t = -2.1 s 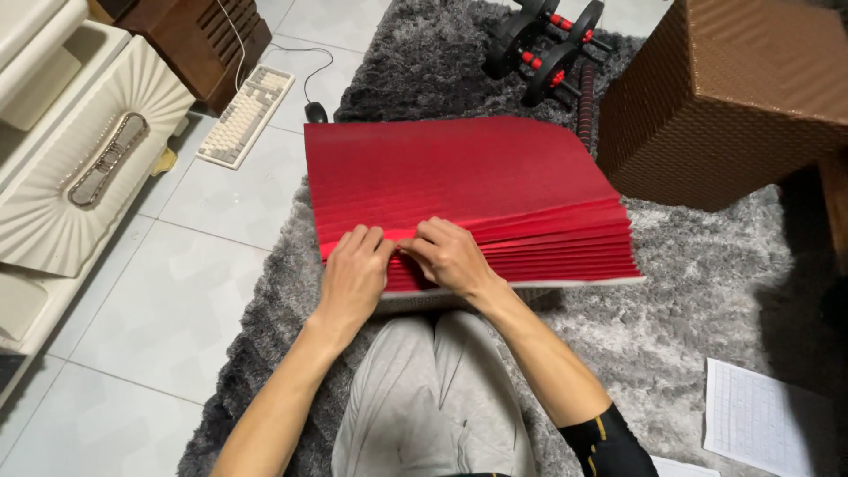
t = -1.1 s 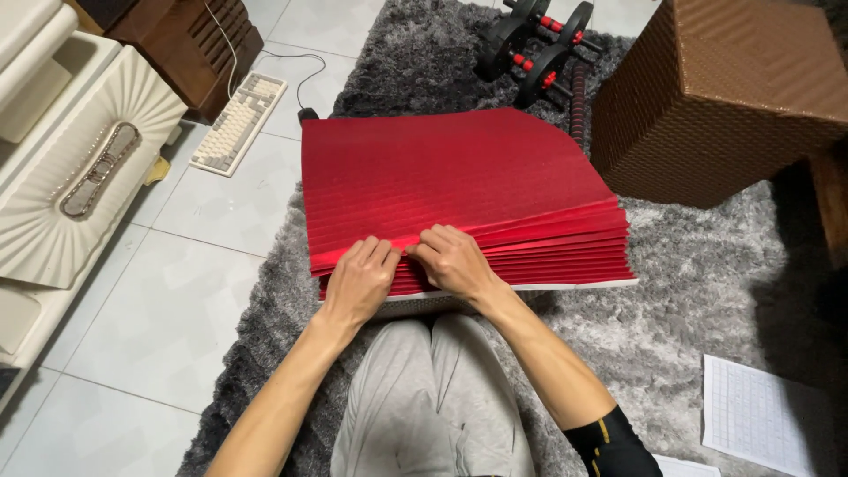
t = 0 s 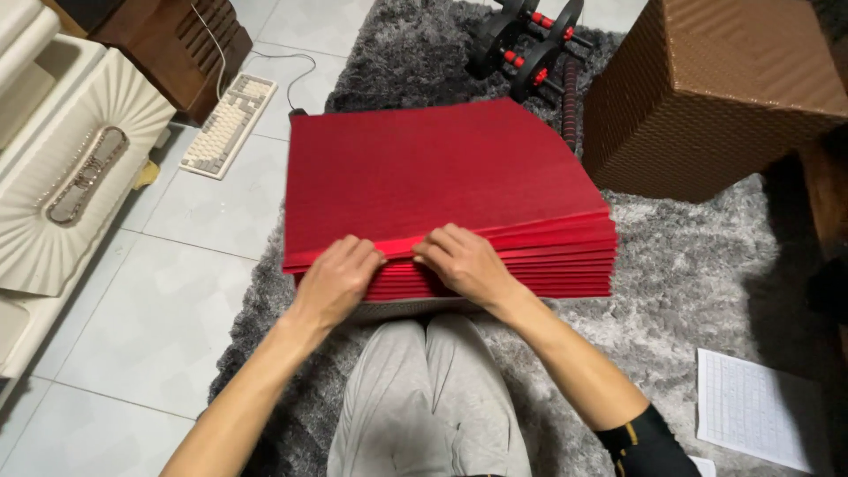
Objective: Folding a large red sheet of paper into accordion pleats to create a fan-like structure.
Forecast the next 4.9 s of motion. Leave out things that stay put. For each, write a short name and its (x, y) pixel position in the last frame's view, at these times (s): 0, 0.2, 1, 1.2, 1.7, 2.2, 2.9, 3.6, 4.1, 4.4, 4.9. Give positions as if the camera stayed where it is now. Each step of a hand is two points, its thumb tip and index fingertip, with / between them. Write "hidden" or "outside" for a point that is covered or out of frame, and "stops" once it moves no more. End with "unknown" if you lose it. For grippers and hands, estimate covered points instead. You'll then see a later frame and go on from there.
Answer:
large red pleated paper sheet: (437, 196) (430, 196) (427, 195) (424, 198) (418, 192) (420, 188) (395, 194) (377, 200) stops
left hand: (376, 257)/(372, 264) (374, 256)/(365, 266) (396, 260)/(392, 264) (383, 251)/(378, 251) (378, 247)/(380, 240) (405, 246)/(400, 249) (412, 242)/(407, 246) (415, 247)/(415, 249) (436, 245)/(430, 246) (441, 241)/(436, 243) (442, 249)/(443, 241)
right hand: (418, 250)/(424, 252) (429, 247)/(436, 250) (423, 254)/(425, 255) (439, 243)/(439, 236) (439, 239)/(440, 231) (437, 242)/(442, 242) (451, 237)/(451, 233) (465, 236)/(461, 235) (460, 241)/(460, 237) (452, 243)/(454, 241) (472, 240)/(472, 239)

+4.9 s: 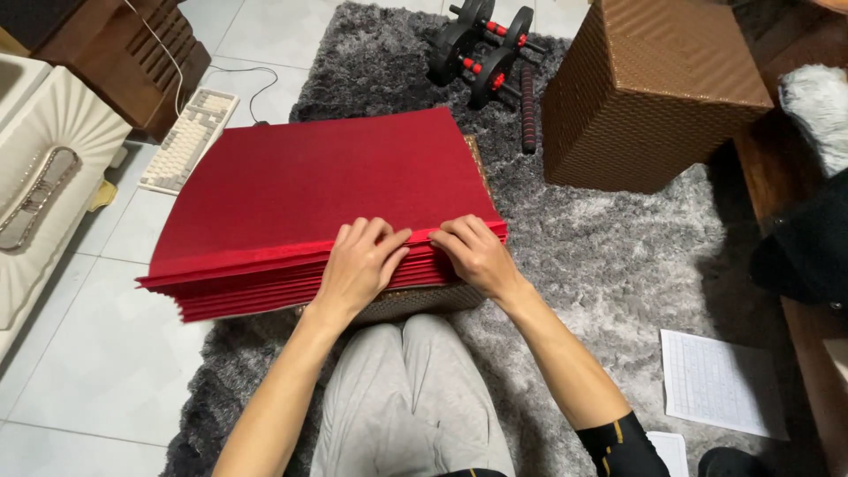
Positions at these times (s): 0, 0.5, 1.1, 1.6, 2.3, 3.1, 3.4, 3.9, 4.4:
large red pleated paper sheet: (334, 204) (321, 204) (334, 209) (345, 212) (345, 218) (336, 221) (338, 228) (342, 224) (346, 226)
left hand: (405, 247)/(406, 240) (402, 245)/(397, 246) (401, 245)/(395, 245) (424, 234)/(421, 234) (419, 235)/(424, 229) (426, 245)/(420, 221) (427, 225)/(428, 217) (432, 225)/(434, 220) (414, 230)/(421, 214)
right hand: (434, 238)/(434, 236) (447, 244)/(450, 229) (448, 239)/(452, 239) (493, 215)/(490, 197) (474, 216)/(474, 204) (466, 228)/(486, 224) (479, 236)/(491, 223) (496, 221)/(480, 229) (501, 222)/(493, 231)

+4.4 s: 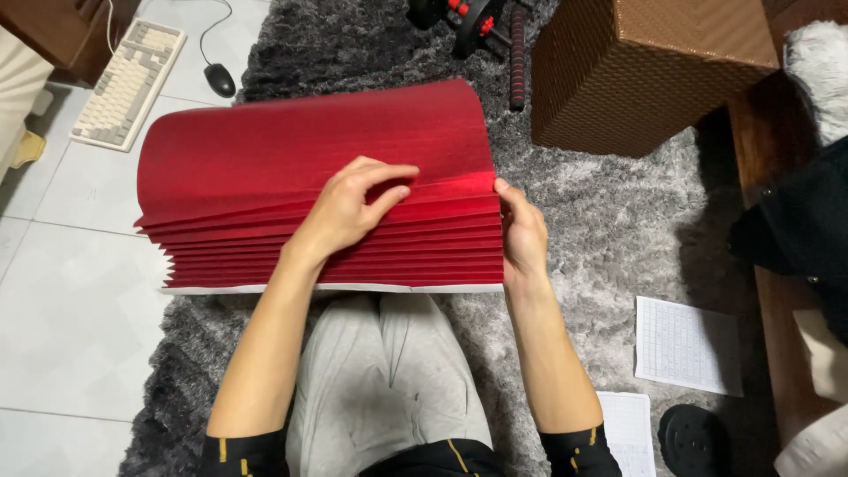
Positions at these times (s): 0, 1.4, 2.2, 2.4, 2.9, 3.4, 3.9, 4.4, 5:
left hand: (403, 194)/(411, 176) (428, 221)/(425, 187) (436, 209)/(440, 201) (446, 213)/(445, 209) (429, 208)/(424, 210) (413, 210)/(403, 204) (401, 212)/(393, 213) (354, 222)/(348, 213) (365, 226)/(353, 213)
right hand: (501, 184)/(492, 195) (516, 210)/(506, 210) (468, 220)/(476, 193) (462, 222)/(477, 210) (466, 213)/(471, 213) (467, 215)/(472, 215) (424, 220)/(424, 210) (444, 216)/(443, 213) (415, 246)/(412, 210)

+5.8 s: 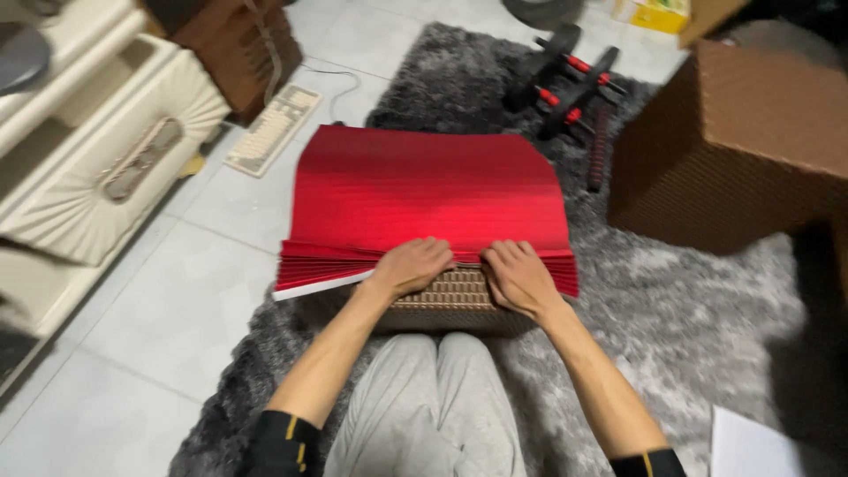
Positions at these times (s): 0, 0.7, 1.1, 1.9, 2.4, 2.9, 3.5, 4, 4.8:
large red pleated paper sheet: (429, 205) (429, 198) (429, 195) (428, 191) (434, 189) (394, 185) (390, 189) (401, 186) (443, 200)
left hand: (453, 265)/(441, 259) (438, 285)/(414, 273) (433, 263)/(414, 264) (429, 254)/(428, 242) (430, 253)/(435, 233) (475, 233)/(465, 209) (481, 236)/(463, 212) (470, 225)/(466, 221) (482, 238)/(471, 229)
right hand: (488, 270)/(482, 255) (489, 283)/(489, 276) (491, 279)/(485, 269) (435, 251)/(426, 219) (501, 244)/(512, 211) (475, 242)/(473, 210) (500, 245)/(502, 221) (478, 252)/(498, 259) (531, 255)/(542, 260)

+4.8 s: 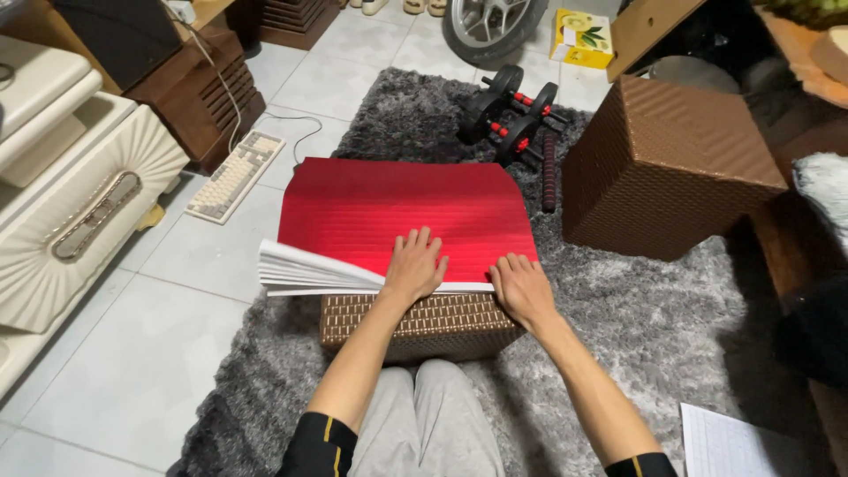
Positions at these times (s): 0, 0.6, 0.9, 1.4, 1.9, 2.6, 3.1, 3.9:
large red pleated paper sheet: (405, 225) (413, 219) (422, 219) (439, 224) (443, 218) (444, 225) (454, 236) (434, 235)
left hand: (445, 259)/(434, 252) (440, 255)/(440, 248) (387, 252)/(381, 246) (413, 259)/(405, 245) (376, 253)/(372, 250) (390, 264)/(385, 267) (317, 283)/(292, 271) (342, 300)/(334, 273)
right hand: (491, 271)/(502, 275) (451, 248)/(455, 228) (460, 249)/(464, 228) (424, 250)/(427, 226) (433, 247)/(435, 225) (424, 292)/(424, 285) (426, 294)/(426, 286) (424, 298)/(428, 271)

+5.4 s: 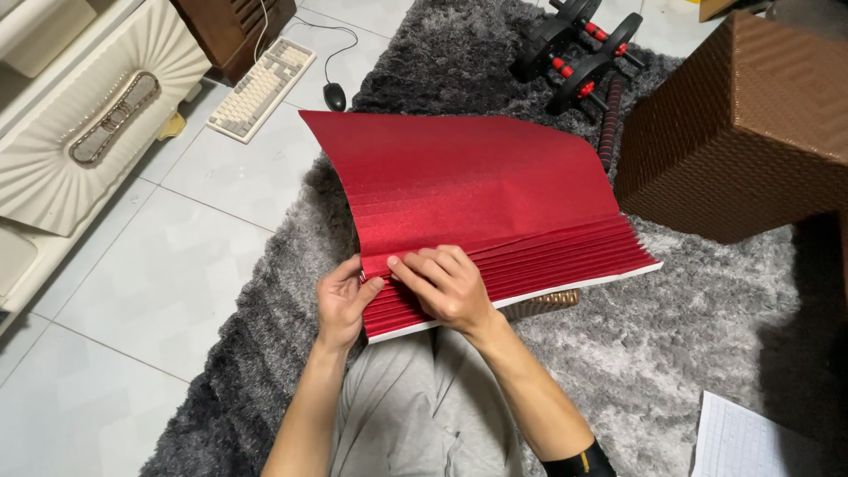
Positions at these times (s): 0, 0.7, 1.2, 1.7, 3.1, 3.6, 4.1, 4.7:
large red pleated paper sheet: (480, 212) (479, 214) (482, 218) (484, 221) (474, 222) (477, 223) (475, 222) (496, 226)
left hand: (389, 283)/(379, 255) (353, 280)/(379, 258) (379, 292)/(391, 265) (383, 295)/(381, 267) (375, 288)/(374, 278) (378, 281)/(379, 274) (346, 262)/(343, 252) (382, 254)/(381, 253)
right hand: (399, 272)/(390, 264) (393, 273)/(389, 265) (393, 283)/(386, 277) (387, 282)/(388, 273) (380, 279)/(395, 274) (385, 277)/(399, 269) (446, 258)/(446, 250) (446, 255)/(447, 253)

